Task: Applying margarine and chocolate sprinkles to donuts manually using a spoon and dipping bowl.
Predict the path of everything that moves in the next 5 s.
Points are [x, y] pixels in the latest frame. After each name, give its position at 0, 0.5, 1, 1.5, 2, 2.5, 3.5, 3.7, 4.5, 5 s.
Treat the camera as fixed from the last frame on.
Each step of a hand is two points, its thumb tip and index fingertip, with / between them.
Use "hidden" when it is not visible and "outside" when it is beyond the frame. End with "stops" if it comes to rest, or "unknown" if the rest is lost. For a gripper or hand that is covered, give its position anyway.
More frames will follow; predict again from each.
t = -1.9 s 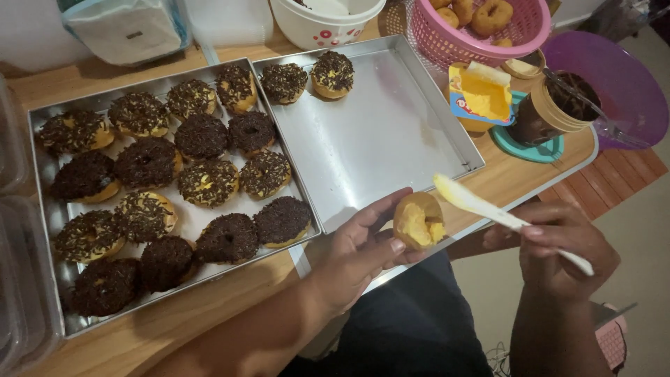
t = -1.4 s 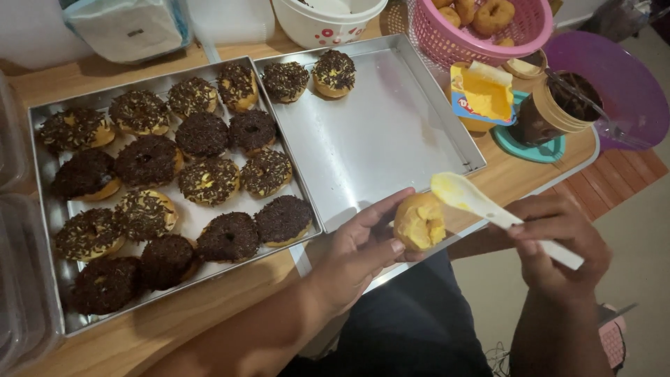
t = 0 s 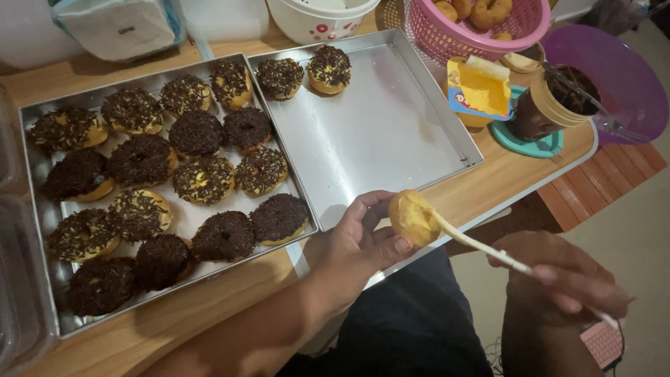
donut with margarine topping: [414, 218] [413, 214] [415, 218] [409, 211] [414, 215] [421, 231] [415, 228] [418, 231] stops
white plastic spoon: [513, 263] [528, 237] [523, 214] [539, 237] [522, 231] [506, 219] [511, 231] [512, 221] [514, 239] [503, 242]
left hand: [405, 242]/[394, 202] [406, 236]/[397, 194] [411, 245]/[398, 198] [407, 241]/[392, 192] [403, 242]/[404, 186] [405, 257]/[416, 197] [398, 247]/[415, 200] [399, 250]/[418, 202] [403, 257]/[417, 205] [410, 258]/[414, 207]
right hand: [562, 302]/[538, 273] [560, 262]/[555, 246] [570, 221]/[543, 218] [577, 249]/[555, 245] [566, 240]/[542, 239] [547, 220]/[526, 223] [555, 234]/[531, 237] [554, 231]/[532, 231] [553, 254]/[530, 250] [542, 259]/[520, 254]

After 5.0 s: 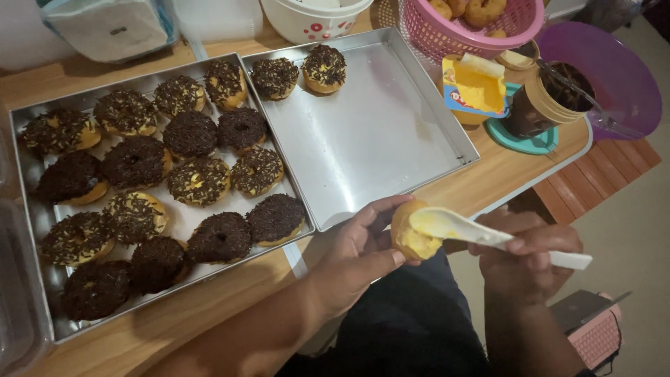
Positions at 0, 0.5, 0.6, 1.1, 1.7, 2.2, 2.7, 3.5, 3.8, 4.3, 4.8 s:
donut with margarine topping: [416, 230] [419, 232] [418, 231] [414, 232] [418, 227] [416, 228] [415, 225] [408, 216] [406, 212] [413, 221] [419, 236]
white plastic spoon: [497, 239] [508, 219] [513, 224] [496, 237] [512, 229] [523, 230] [523, 231] [525, 245] [524, 244] [529, 249] [539, 239]
left hand: [405, 256]/[409, 205] [411, 261]/[412, 204] [411, 261]/[413, 202] [409, 261]/[414, 204] [410, 257]/[408, 204] [406, 257]/[410, 201] [411, 257]/[405, 199] [410, 246]/[392, 197] [406, 242]/[390, 195] [400, 247]/[408, 201] [401, 259]/[418, 208]
right hand: [536, 255]/[514, 250] [542, 236]/[524, 232] [549, 241]/[532, 237] [536, 247]/[515, 244] [543, 251]/[526, 246] [567, 244]/[542, 238] [582, 240]/[532, 229] [579, 255]/[536, 250] [578, 257]/[538, 251] [588, 257]/[547, 254] [601, 254]/[560, 252]

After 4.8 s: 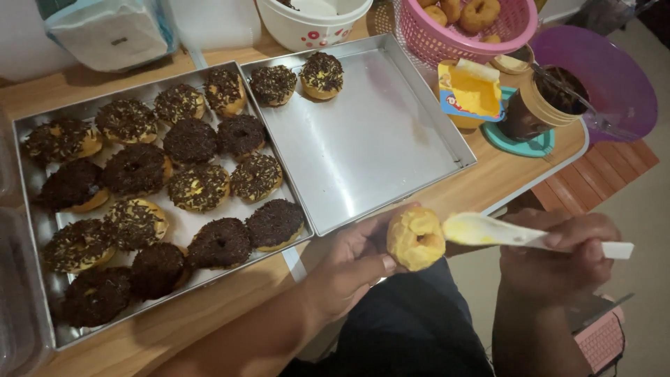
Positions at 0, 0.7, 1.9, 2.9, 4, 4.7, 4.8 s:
white plastic spoon: [534, 239] [528, 274] [506, 226] [479, 210] [537, 129] [490, 119] [492, 118]
left hand: [398, 261]/[414, 210] [412, 271]/[419, 218] [394, 270]/[421, 220] [388, 267]/[416, 225] [389, 259]/[411, 220] [389, 250]/[413, 216] [386, 248]/[413, 216]
right hand: [595, 252]/[555, 251] [595, 301]/[555, 284] [559, 193]/[513, 218] [524, 190]/[495, 206] [569, 137]/[547, 135] [517, 143]/[517, 124] [536, 151]/[529, 133]

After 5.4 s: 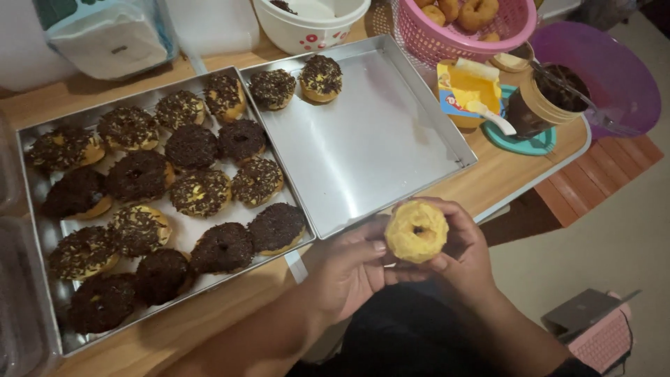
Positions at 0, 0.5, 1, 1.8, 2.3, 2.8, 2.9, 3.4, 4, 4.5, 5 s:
donut with margarine topping: [417, 231] outside hidden hidden hidden outside outside outside outside [422, 227] [433, 247]
white sprinkle bowl with flower print: [311, 18] [311, 18] [311, 18] [311, 18] [311, 18] [311, 18] [311, 18] [311, 18] outside [457, 192] [482, 226]
left hand: [387, 244]/[415, 226] [381, 235]/[409, 245] [385, 227]/[408, 248] [384, 229]/[407, 244] [385, 229]/[407, 247] [381, 233]/[403, 248] [381, 233]/[403, 249] [382, 233]/[405, 249] [377, 224]/[404, 249] [377, 276]/[410, 208] [431, 296]/[410, 196]
right hand: [432, 260]/[418, 208] outside [302, 22]/[288, 17] [332, 24]/[329, 27] [303, 29]/[295, 24] outside outside [293, 11]/[287, 11] [307, 23]/[314, 12] [502, 287]/[459, 259] [471, 287]/[445, 248]

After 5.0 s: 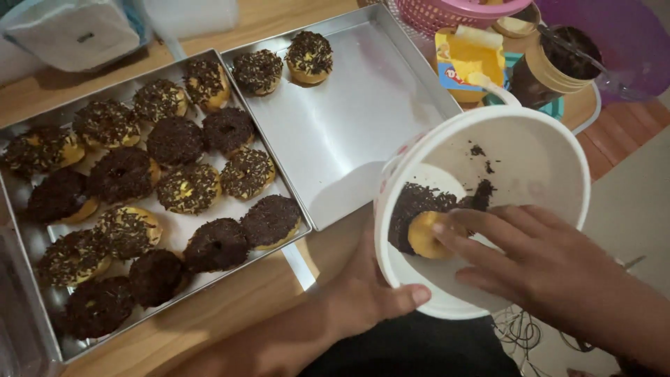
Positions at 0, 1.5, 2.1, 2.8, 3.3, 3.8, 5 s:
donut with margarine topping: [430, 235] [484, 238] [468, 242] [431, 228] [470, 217] [516, 205] [407, 54]
white sprinkle bowl with flower print: [482, 213] [481, 212] [473, 205] [474, 205] [459, 196] [457, 196] [84, 8]
left hand: [426, 293]/[405, 183] [437, 292]/[418, 202] [434, 286]/[420, 205] [437, 295]/[406, 201] [431, 282]/[395, 194] [431, 280]/[394, 195] [76, 111]/[152, 76]
right hand: [471, 275]/[442, 236] [508, 267]/[467, 202] [485, 265]/[463, 205] [435, 255]/[450, 223] [482, 246]/[480, 188] [563, 202]/[469, 180] [425, 50]/[398, 50]

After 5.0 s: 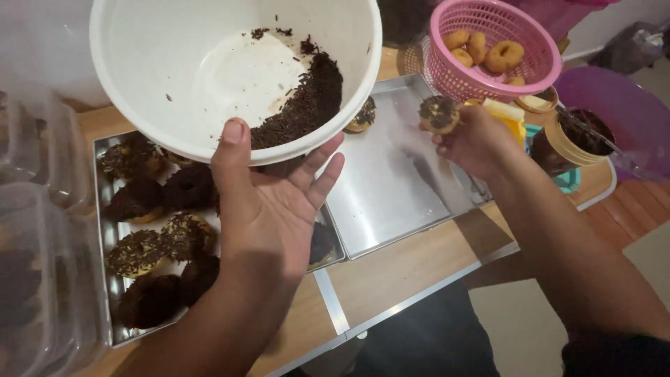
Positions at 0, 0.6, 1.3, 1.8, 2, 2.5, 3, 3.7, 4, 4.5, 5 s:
donut with margarine topping: [439, 114] [405, 95] [396, 112] [392, 112] stops
white sprinkle bowl with flower print: [237, 65] [244, 61] [251, 66] [309, 73] [338, 15] [347, 20] [349, 40] stops
plain donut: [476, 47] [476, 47] [476, 47] [476, 47] [476, 47] [476, 47] hidden hidden hidden [504, 60] [427, 249]
left hand: [235, 131]/[262, 112] [230, 130]/[261, 107] [239, 132]/[269, 109] [307, 145]/[290, 124] [370, 189]/[343, 157] [440, 242]/[445, 233] [437, 281]/[448, 293] [394, 239]/[443, 289] [392, 240]/[440, 291] [401, 251]/[430, 272] [400, 252]/[417, 218]
right hand: [454, 113]/[431, 110] [423, 85]/[417, 93] [418, 99]/[402, 97] [387, 64]/[367, 45] [400, 33]/[395, 22] [388, 37]/[403, 27] [450, 12]/[439, 26] [449, 9]/[454, 61] [466, 8]/[459, 47] [520, 82]/[533, 63] [435, 278]/[440, 282]

